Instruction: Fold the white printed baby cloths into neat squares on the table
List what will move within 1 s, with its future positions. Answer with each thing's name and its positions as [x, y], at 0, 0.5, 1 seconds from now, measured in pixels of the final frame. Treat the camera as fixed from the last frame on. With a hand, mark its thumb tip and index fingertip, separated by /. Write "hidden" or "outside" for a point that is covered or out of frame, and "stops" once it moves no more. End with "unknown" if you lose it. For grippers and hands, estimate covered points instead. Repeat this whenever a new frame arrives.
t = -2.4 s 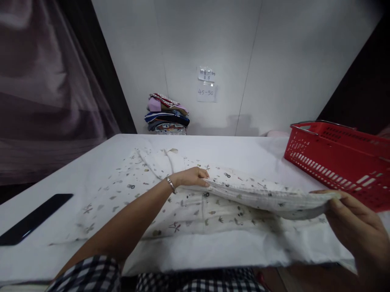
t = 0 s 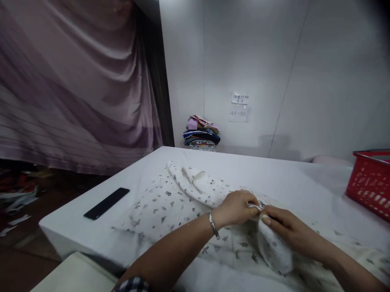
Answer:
white printed baby cloth: [235, 231] [231, 225] [234, 217]
left hand: [257, 212]/[259, 211] [223, 207]/[219, 206] [191, 180]/[192, 179]

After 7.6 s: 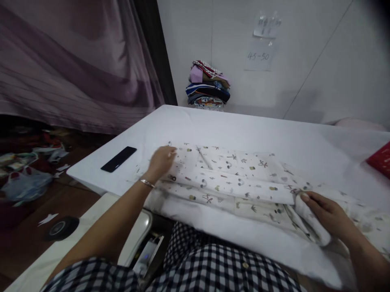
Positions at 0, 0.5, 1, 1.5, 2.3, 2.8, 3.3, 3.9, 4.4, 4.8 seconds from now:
white printed baby cloth: [238, 182] [241, 182] [243, 183] [241, 181] [235, 181] [236, 183] [226, 183] [222, 180] stops
left hand: [176, 156]/[177, 153] [224, 181]/[224, 180] [222, 176]/[221, 175] [223, 175]/[225, 171] [222, 160]/[218, 164] [224, 161]/[223, 164] [217, 171]/[215, 169] [162, 168]/[168, 165] [150, 160]/[153, 158] [153, 159]/[154, 157]
right hand: [302, 198]/[297, 196] [303, 199]/[297, 198] [302, 199]/[296, 199] [304, 197]/[300, 201] [294, 174]/[289, 178] [255, 168]/[249, 168] [239, 174]/[241, 180] stops

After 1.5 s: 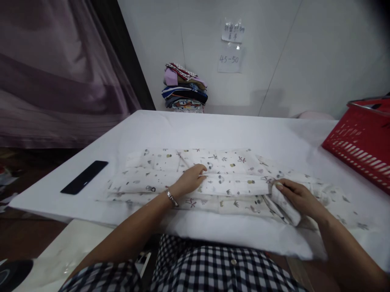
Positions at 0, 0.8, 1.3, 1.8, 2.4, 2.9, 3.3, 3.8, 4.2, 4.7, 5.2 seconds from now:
white printed baby cloth: [222, 180] [217, 181] [217, 183] [208, 185] [204, 183] stops
left hand: [204, 177]/[207, 173] [202, 162]/[200, 166] [205, 163]/[204, 166] [198, 174]/[196, 172] [139, 180]/[145, 176] [124, 173]/[128, 171] [128, 171]/[129, 169] [131, 169]/[128, 173] [127, 167]/[127, 167] [127, 167]/[127, 167] [129, 169]/[130, 167]
right hand: [277, 186]/[274, 190] [266, 166]/[264, 170] [232, 166]/[228, 166] [218, 174]/[222, 179] stops

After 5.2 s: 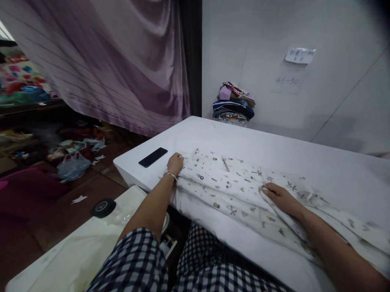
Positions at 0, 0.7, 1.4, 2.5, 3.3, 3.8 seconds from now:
white printed baby cloth: [247, 193] [258, 199] [267, 194] [270, 197] [276, 196] [270, 196]
left hand: [182, 159]/[183, 158] [257, 178]/[259, 177] [250, 167]/[254, 166] [297, 178]/[295, 180] [312, 197]/[304, 197] [306, 196]/[298, 196]
right hand: [263, 190]/[267, 196] [265, 188]/[264, 193] outside outside outside outside

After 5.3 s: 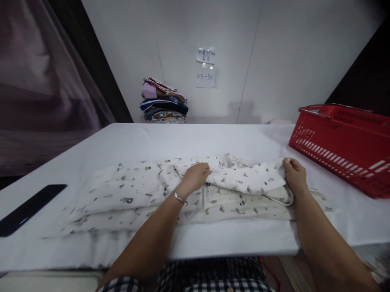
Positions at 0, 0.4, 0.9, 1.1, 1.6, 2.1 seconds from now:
left hand: [209, 172]/[209, 173] [212, 174]/[213, 173] [207, 173]/[207, 170] [195, 170]/[196, 166] [186, 167]/[185, 167] [190, 172]/[186, 175]
right hand: [282, 161]/[279, 163] [239, 176]/[235, 178] [225, 176]/[224, 178] [226, 175]/[226, 177] [231, 172]/[231, 176] [238, 166]/[238, 170]

